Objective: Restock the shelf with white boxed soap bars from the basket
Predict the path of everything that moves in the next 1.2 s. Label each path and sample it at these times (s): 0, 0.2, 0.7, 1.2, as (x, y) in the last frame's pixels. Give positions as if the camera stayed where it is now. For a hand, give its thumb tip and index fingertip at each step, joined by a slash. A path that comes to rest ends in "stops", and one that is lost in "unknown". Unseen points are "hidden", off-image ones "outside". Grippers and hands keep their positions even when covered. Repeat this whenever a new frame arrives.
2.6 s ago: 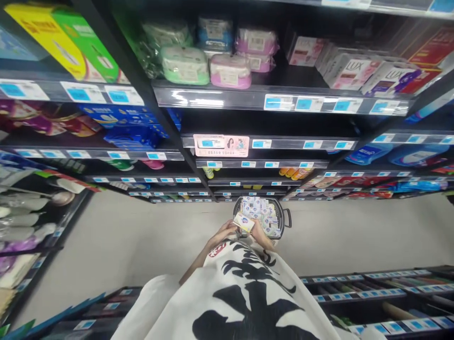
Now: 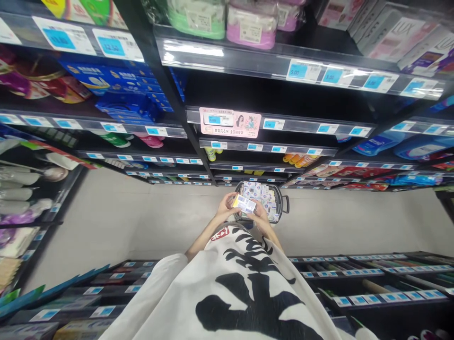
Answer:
white and yellow soap box: (244, 204) (245, 210) (252, 198) (252, 202)
right hand: (248, 214)/(252, 202) (249, 209)/(248, 204) (247, 206)/(250, 198) (251, 202)/(251, 197)

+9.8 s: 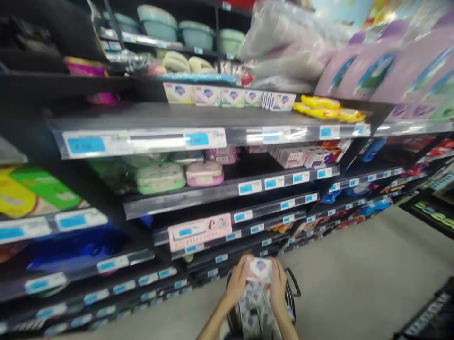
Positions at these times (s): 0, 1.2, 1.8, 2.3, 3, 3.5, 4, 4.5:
white soap box with green accent: (260, 270) (258, 259) (233, 262) (231, 263) (229, 276) (233, 272) (248, 260) (248, 263)
left hand: (249, 261)/(253, 260) (253, 268)/(258, 246) (239, 276)/(236, 245) (237, 278)/(228, 243) (226, 294)/(218, 267) (229, 289)/(224, 257) (235, 281)/(233, 248) (235, 283)/(232, 251)

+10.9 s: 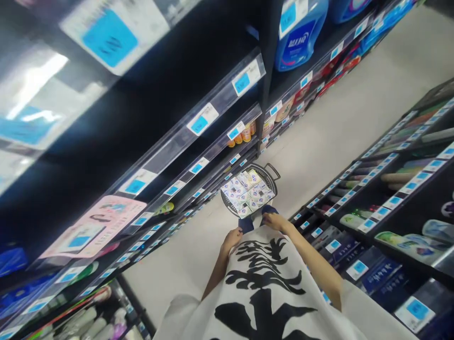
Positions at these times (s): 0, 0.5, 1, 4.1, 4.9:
white and yellow soap box: hidden hidden (255, 181) (269, 196) (274, 201)
right hand: (265, 222)/(263, 217) (275, 185)/(276, 180) (256, 184)/(259, 177) unknown

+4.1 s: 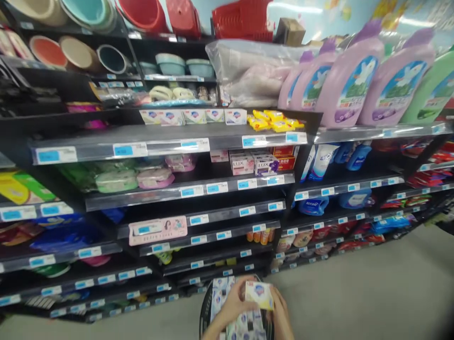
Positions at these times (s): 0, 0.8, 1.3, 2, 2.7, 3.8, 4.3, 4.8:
white and yellow soap box: (259, 295) (261, 299) (264, 300) (242, 296) (243, 297) (244, 296) (236, 308) (243, 303)
left hand: (258, 308)/(256, 278) (258, 322)/(255, 285) (256, 309)/(259, 285) (253, 314)/(253, 284) (252, 317)/(253, 281) (241, 311)/(244, 280) (235, 297)/(251, 281) (240, 297)/(246, 284)

